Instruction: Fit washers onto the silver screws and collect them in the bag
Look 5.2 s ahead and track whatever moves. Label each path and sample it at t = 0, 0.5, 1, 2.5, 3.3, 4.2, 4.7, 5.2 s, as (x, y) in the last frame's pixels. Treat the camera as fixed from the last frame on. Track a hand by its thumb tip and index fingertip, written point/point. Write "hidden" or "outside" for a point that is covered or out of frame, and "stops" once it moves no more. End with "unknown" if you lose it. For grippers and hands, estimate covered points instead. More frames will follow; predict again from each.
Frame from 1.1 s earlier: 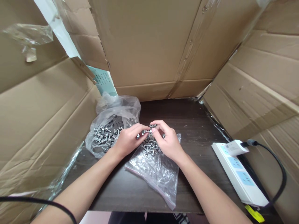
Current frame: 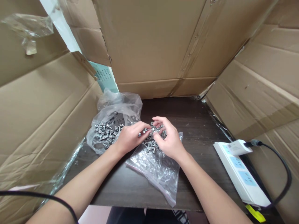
right hand: (155, 132)/(152, 121) (153, 133)/(150, 122) (153, 131)/(151, 122) (156, 132)/(152, 121) (153, 129)/(151, 125) (152, 131)/(150, 123) (153, 131)/(150, 124) (153, 130)/(149, 127)

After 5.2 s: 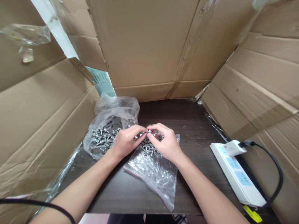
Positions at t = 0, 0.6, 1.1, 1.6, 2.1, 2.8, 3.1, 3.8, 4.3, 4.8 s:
right hand: (150, 133)/(146, 131) (150, 134)/(146, 131) (149, 133)/(146, 129) (150, 134)/(149, 129) (151, 132)/(149, 126) (151, 130)/(149, 126) (150, 132)/(149, 126) (148, 135)/(149, 123) stops

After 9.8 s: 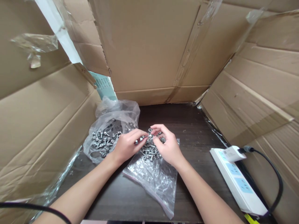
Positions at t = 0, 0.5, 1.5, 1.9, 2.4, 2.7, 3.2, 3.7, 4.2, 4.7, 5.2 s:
right hand: (155, 137)/(150, 129) (148, 138)/(148, 130) (149, 137)/(149, 129) (151, 134)/(149, 129) (152, 134)/(149, 130) (154, 137)/(150, 128) (154, 136)/(151, 129) (148, 138)/(148, 129) (149, 137)/(146, 134) stops

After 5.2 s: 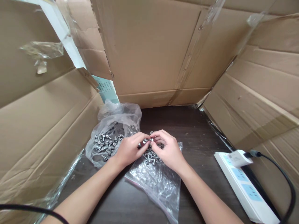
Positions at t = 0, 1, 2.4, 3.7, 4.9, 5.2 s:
right hand: (152, 142)/(150, 139) (152, 143)/(152, 134) (157, 141)/(153, 133) (155, 140)/(151, 134) stops

